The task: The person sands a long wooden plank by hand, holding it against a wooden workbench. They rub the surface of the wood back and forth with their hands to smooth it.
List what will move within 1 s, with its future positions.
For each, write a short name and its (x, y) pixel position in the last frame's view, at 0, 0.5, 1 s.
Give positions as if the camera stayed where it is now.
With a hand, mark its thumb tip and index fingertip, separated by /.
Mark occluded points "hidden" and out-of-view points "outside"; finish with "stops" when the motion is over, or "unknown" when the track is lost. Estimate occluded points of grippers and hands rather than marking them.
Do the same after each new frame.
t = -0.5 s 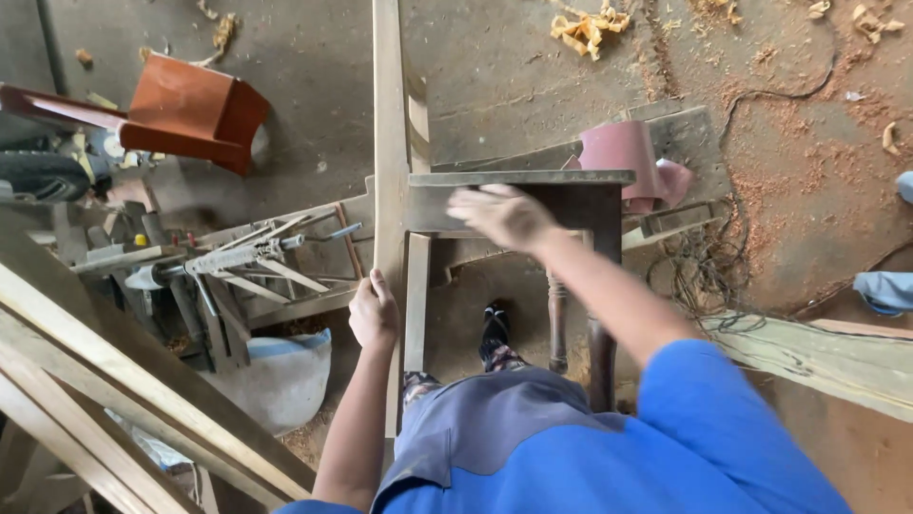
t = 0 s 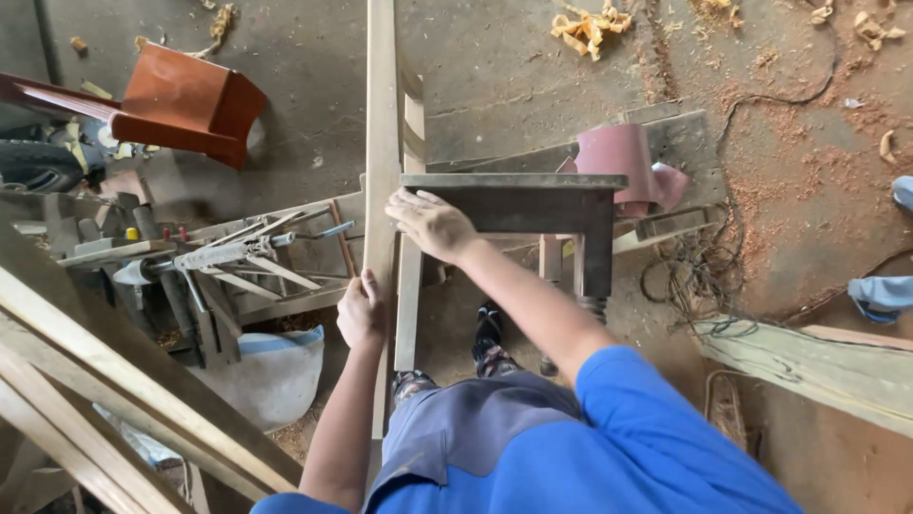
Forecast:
small piece of sandpaper: (414, 208) (520, 217) (598, 218)
right hand: (403, 224)/(394, 210) (495, 227)/(492, 209) (561, 225)/(564, 201)

